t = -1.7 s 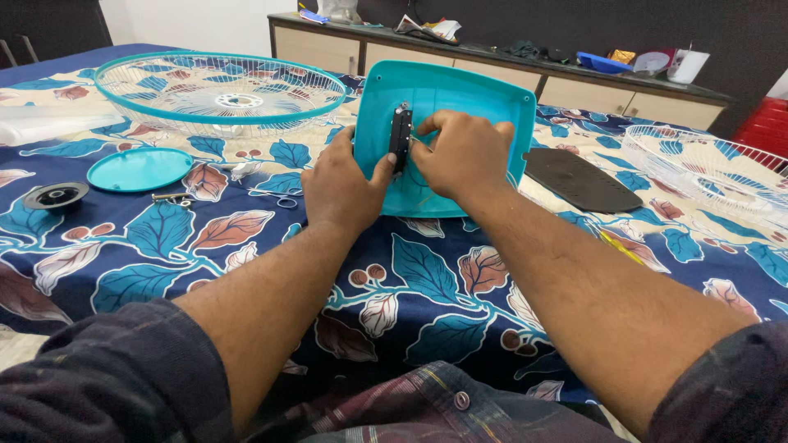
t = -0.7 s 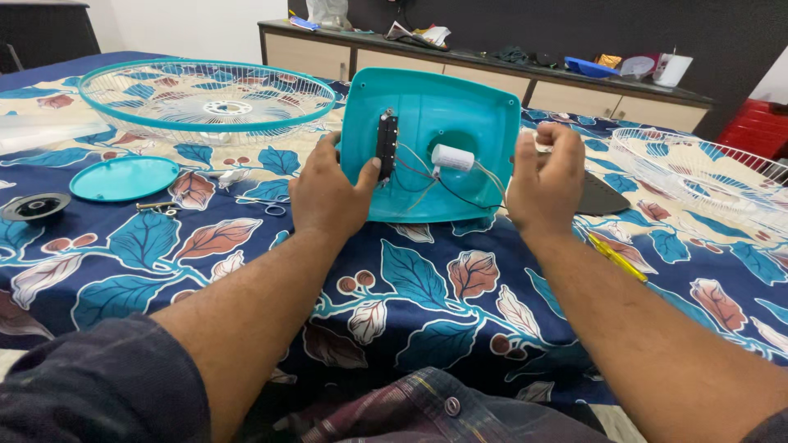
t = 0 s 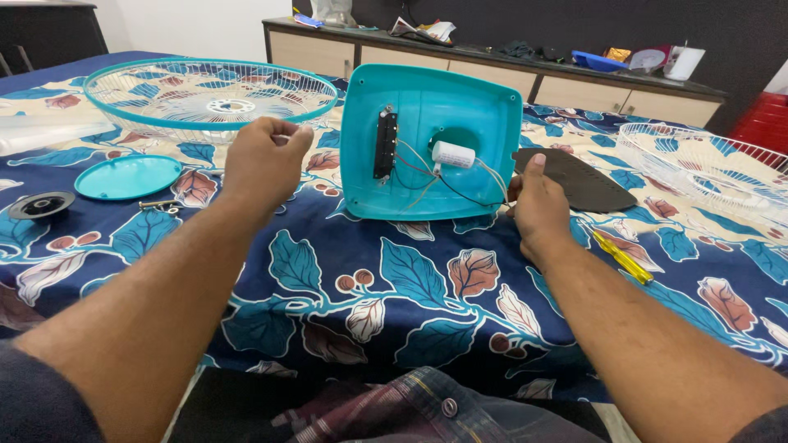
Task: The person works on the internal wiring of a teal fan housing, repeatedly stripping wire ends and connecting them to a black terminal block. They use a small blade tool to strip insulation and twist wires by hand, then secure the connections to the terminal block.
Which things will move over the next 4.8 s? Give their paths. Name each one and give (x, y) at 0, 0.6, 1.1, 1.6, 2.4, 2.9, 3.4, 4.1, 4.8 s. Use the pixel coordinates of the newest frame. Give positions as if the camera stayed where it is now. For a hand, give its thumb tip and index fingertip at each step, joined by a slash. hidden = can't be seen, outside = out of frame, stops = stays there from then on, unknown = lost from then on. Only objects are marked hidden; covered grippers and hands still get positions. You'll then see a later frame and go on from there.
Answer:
small metal scissors: (278, 206) (278, 206) (278, 206) (278, 206) (278, 206) (278, 206) (278, 206) (288, 209) (295, 211)
thin pale green wire: (421, 197) (421, 197) (425, 194) (432, 192) (437, 193) stops
left hand: (306, 131)/(296, 136) (284, 182)/(271, 164) (421, 220)/(397, 217) (423, 213)/(415, 212) (426, 220)/(419, 210) (425, 209)/(417, 213) (427, 203)/(410, 225) (297, 206)/(286, 198) (277, 195)/(281, 171)
right hand: (539, 157)/(508, 188) (540, 157)/(529, 172) (562, 155)/(532, 175) (453, 201)/(458, 182) (434, 215)/(433, 207) (435, 214)/(433, 208) (433, 216)/(431, 207) (430, 220)/(429, 213) (433, 221)/(435, 217)

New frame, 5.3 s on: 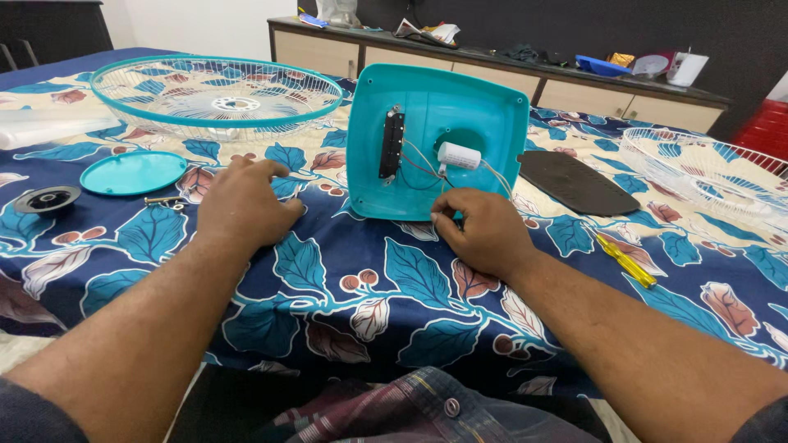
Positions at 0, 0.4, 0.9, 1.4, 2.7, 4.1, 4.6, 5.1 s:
small metal scissors: (295, 193) (308, 199) (302, 199) (306, 150) (396, 176) (434, 212) (431, 203) (436, 208)
left hand: (298, 204)/(284, 170) (292, 201)/(299, 183) (299, 212)/(287, 208) (305, 158)/(294, 156) (406, 197)/(396, 201) (435, 240)/(413, 239) (426, 235)/(401, 238) (434, 245)/(402, 247)
right hand: (435, 220)/(436, 215) (435, 219)/(437, 215) (436, 219)/(439, 214) (435, 215)/(439, 211) (448, 201)/(450, 196) (449, 193)/(445, 189) stops

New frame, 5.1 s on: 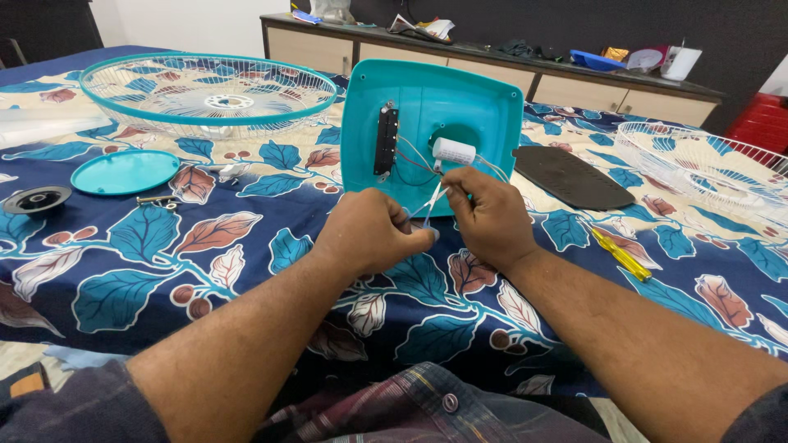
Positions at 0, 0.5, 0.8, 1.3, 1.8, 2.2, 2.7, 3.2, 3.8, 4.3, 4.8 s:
small metal scissors: (431, 203) (427, 198) (430, 198) (429, 197) (430, 197) (431, 197) (429, 196) (427, 198) (289, 188) (274, 197) (268, 195)
left hand: (429, 241)/(397, 243) (429, 234)/(396, 242) (433, 237)/(397, 242) (428, 232)/(402, 240) (432, 235)/(398, 243) (433, 233)/(398, 245) (432, 230)/(401, 243) (431, 226)/(398, 245) (292, 202)/(277, 192) (239, 196)/(251, 193) (436, 195)/(443, 206)
right hand: (447, 186)/(445, 181) (444, 186)/(443, 183) (443, 188)/(444, 185) (442, 188)/(442, 185) (445, 189)/(446, 186) (444, 189)/(443, 185) (443, 188)/(446, 186) (442, 188)/(444, 185) (436, 214)/(441, 206) (432, 217)/(434, 211) (450, 202)/(450, 202)

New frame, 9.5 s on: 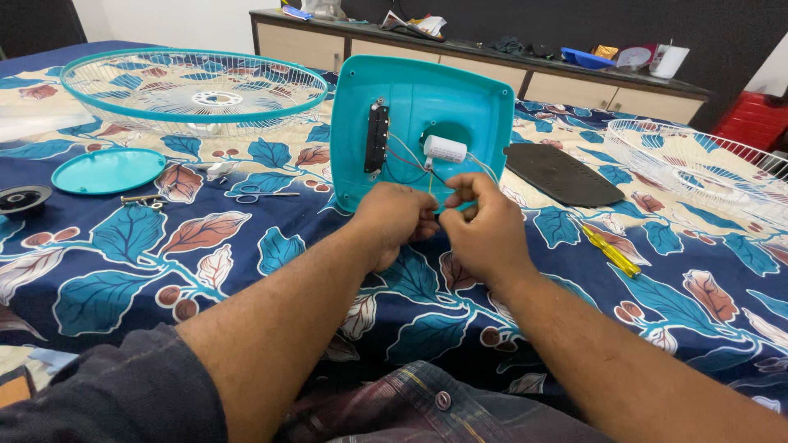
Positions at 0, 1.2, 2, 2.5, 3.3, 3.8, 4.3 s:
thin pale green wire: (430, 185) (429, 185) (429, 185) (429, 186) (425, 184) (424, 164) (404, 151)
left hand: (433, 201)/(434, 208) (433, 199)/(435, 208) (431, 200)/(435, 208) (434, 198)/(437, 208) (423, 192)/(430, 201) (426, 173)/(424, 186) (362, 160)/(304, 117)
right hand: (448, 207)/(449, 188) (445, 192)/(456, 190) (446, 192)/(450, 200) (446, 192)/(450, 212) (436, 201)/(418, 180) (430, 157)/(430, 148) (412, 150)/(409, 144)

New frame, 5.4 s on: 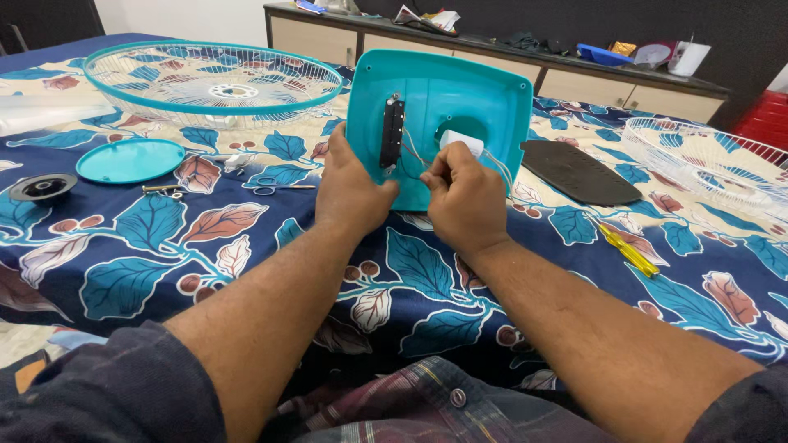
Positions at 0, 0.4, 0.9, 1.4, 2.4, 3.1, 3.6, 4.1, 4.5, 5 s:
left hand: (394, 185)/(338, 122) (386, 191)/(331, 123) (389, 193)/(331, 114) (416, 166)/(421, 165) (402, 150)/(395, 182) (417, 164)/(411, 172) (414, 151)/(397, 183) (385, 155)/(334, 121) (385, 155)/(343, 122) (386, 157)/(342, 123)
right hand: (423, 173)/(439, 171) (424, 173)/(444, 175) (434, 157)/(459, 162) (421, 165)/(451, 172) (422, 174)/(426, 167) (423, 174)/(425, 166) (424, 170)/(430, 164) (426, 135)/(428, 130) (424, 144)/(420, 142) (418, 143)/(417, 141)

